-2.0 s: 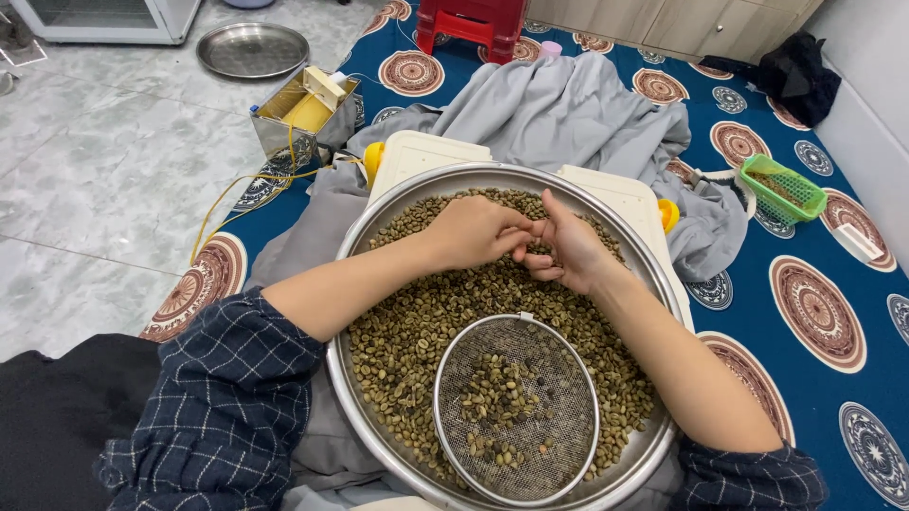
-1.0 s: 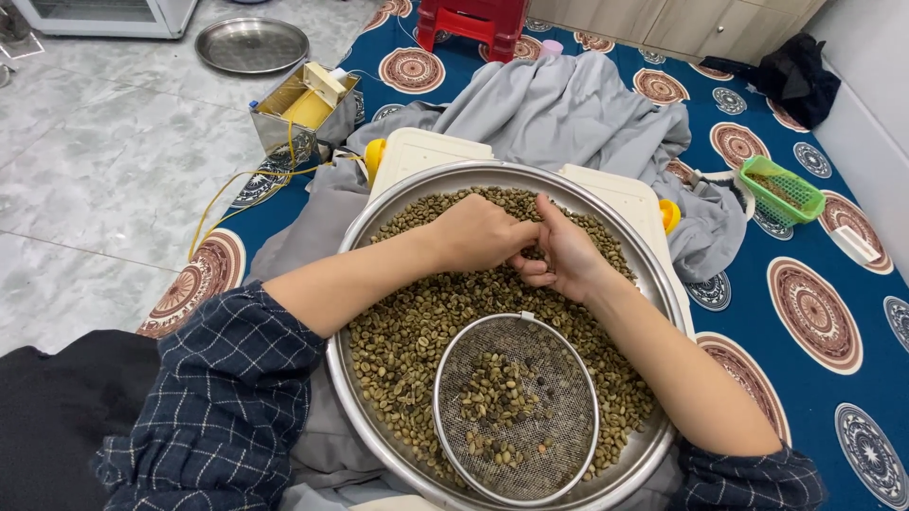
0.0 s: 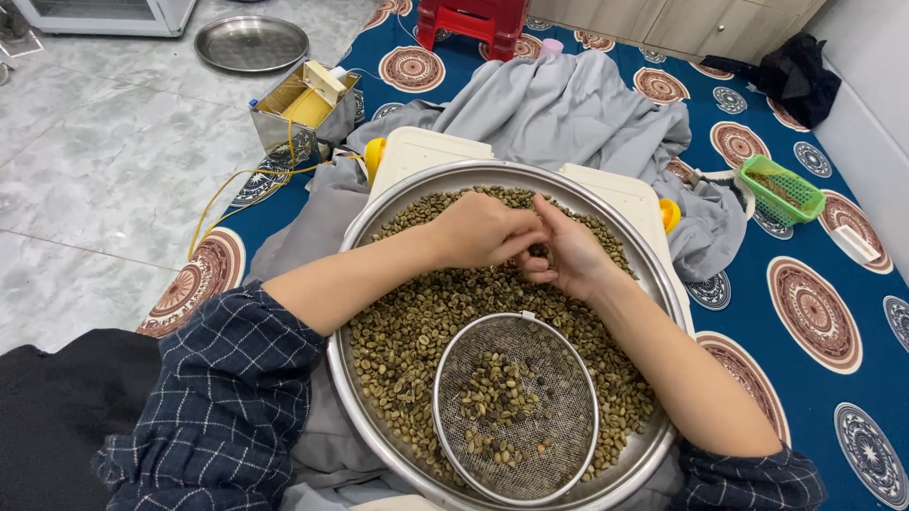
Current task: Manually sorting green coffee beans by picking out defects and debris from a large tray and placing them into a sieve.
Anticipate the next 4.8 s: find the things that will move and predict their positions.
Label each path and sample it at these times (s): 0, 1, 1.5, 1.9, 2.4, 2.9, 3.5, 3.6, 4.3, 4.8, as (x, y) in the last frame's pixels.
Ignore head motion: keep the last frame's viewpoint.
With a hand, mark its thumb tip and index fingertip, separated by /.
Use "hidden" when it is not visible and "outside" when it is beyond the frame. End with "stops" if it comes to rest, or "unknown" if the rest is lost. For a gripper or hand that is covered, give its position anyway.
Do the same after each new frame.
left hand: (535, 231)/(527, 232) (493, 223)/(484, 229) (507, 200)/(497, 210) (489, 189)/(487, 200) (503, 188)/(509, 207) (503, 217)/(494, 230) (466, 218)/(456, 228) (472, 226)/(461, 236) (493, 219)/(484, 224) (476, 198)/(476, 201)
right hand: (542, 194)/(508, 236) (520, 243)/(515, 235) (551, 210)/(540, 218) (531, 214)/(548, 244) (509, 243)/(513, 244) (561, 206)/(553, 214) (574, 240)/(574, 229) (578, 256)/(577, 229) (585, 200)/(579, 230) (603, 192)/(598, 201)

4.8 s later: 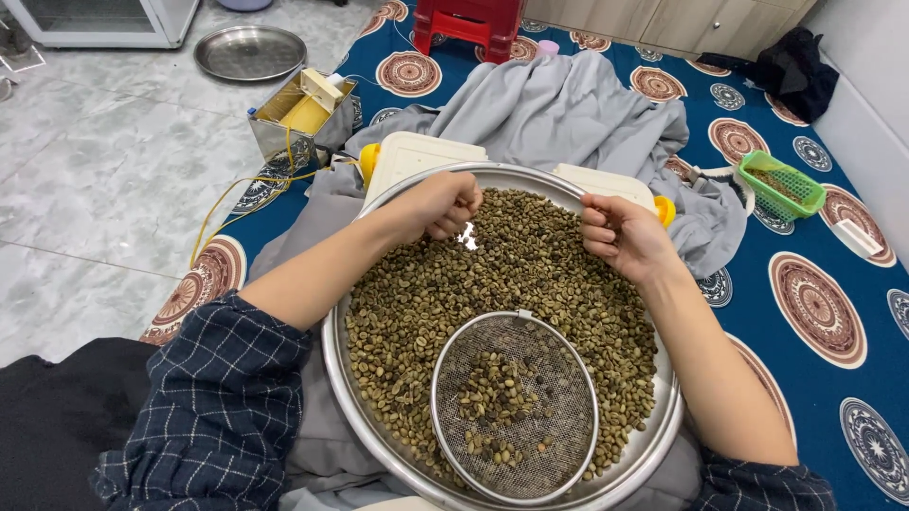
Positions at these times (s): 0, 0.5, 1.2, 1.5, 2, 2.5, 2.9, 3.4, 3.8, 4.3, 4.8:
left hand: (469, 201)/(469, 203) (472, 215)/(472, 227) (477, 223)/(478, 225) (479, 223)/(473, 230) (494, 179)/(462, 212) (489, 190)/(474, 221) (503, 214)/(502, 215) (519, 237)/(521, 233) (512, 214)/(511, 220) (480, 170)/(466, 196) (495, 187)/(483, 218)
right hand: (597, 193)/(592, 201) (555, 250)/(565, 235) (557, 235)/(556, 237) (604, 213)/(601, 218) (555, 249)/(566, 241) (556, 243)/(560, 243) (558, 221)/(553, 231) (534, 237)/(523, 243) (537, 230)/(534, 235) (571, 270)/(576, 262) (562, 248)/(566, 249)

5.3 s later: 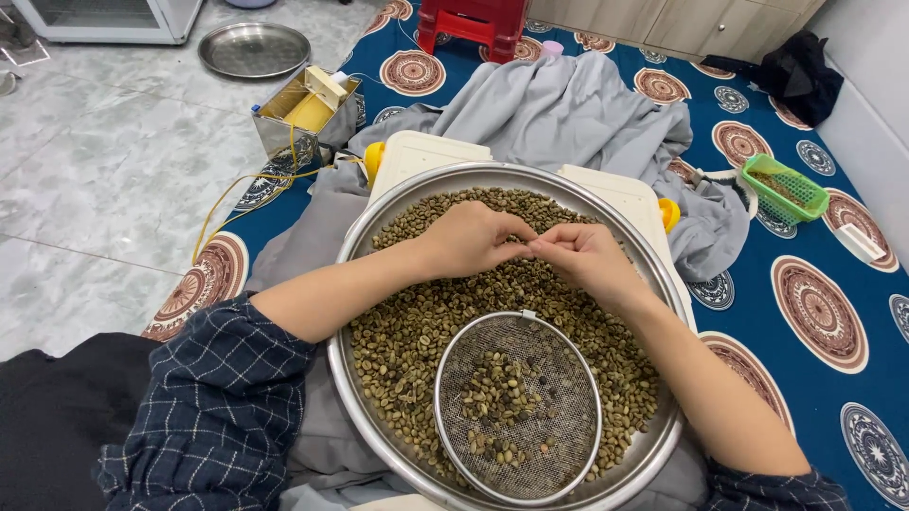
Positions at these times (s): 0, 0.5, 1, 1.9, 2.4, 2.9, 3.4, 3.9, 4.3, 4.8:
left hand: (525, 246)/(530, 240) (506, 200)/(504, 201) (499, 221)/(496, 218) (534, 247)/(540, 235) (530, 241)/(523, 236) (519, 199)/(517, 210) (476, 164)/(451, 188) (487, 178)/(453, 197) (477, 167)/(447, 187) (507, 186)/(510, 210)
right hand: (538, 245)/(532, 252) (575, 263)/(581, 259) (562, 254)/(569, 257) (539, 238)/(536, 254) (538, 235)/(536, 253) (559, 207)/(559, 237) (584, 206)/(606, 240) (546, 270)/(557, 251) (543, 256)/(546, 256) (546, 206)/(533, 214)

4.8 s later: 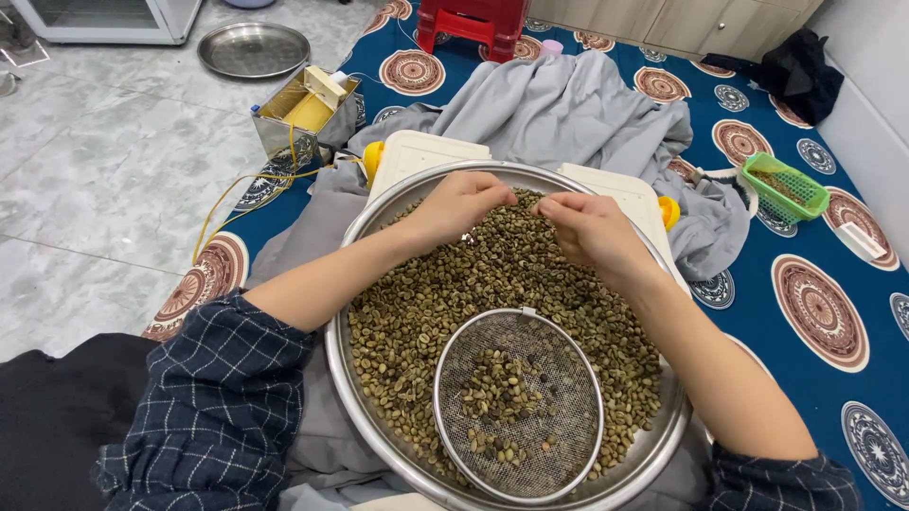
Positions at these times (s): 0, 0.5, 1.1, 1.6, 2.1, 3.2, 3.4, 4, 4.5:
left hand: (506, 183)/(508, 208) (512, 210)/(524, 211) (508, 195)/(506, 199) (478, 150)/(451, 187) (486, 188)/(499, 197) (490, 221)/(486, 222) (493, 211)/(490, 216) (473, 199)/(478, 202) (486, 219)/(491, 222)
right hand: (545, 204)/(531, 212) (528, 210)/(515, 215) (534, 205)/(517, 214) (582, 186)/(598, 220) (513, 227)/(503, 218) (546, 204)/(526, 198) (545, 214)/(524, 218) (513, 237)/(499, 232) (564, 199)/(557, 205)

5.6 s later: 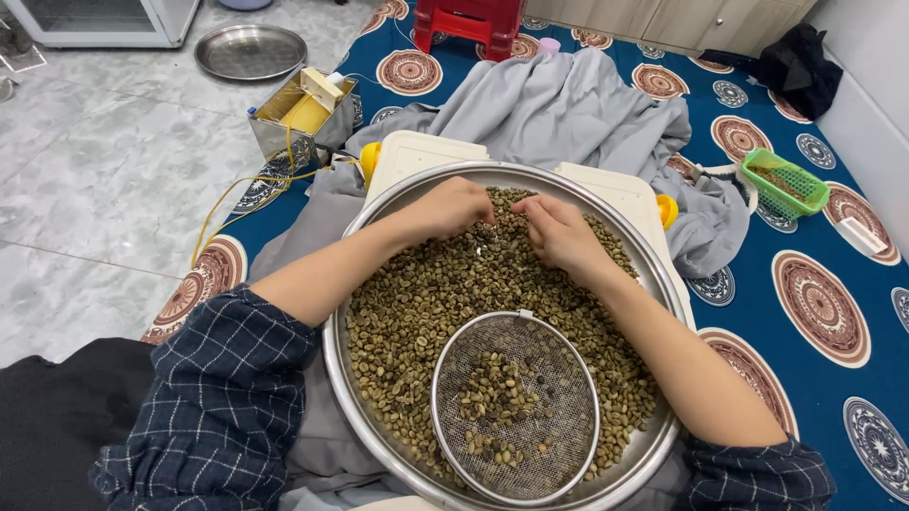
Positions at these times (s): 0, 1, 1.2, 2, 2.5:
handful of picked green coffee beans: hidden hidden hidden (496, 378) (506, 395)
left hand: (489, 212)/(488, 224) (484, 186)/(458, 198) (481, 180)/(456, 193) (536, 360)/(501, 386) (524, 356)/(572, 392)
right hand: (534, 200)/(515, 212) (507, 227)/(510, 226) (515, 240)/(523, 266) (635, 255)/(596, 275) (528, 241)/(519, 233)

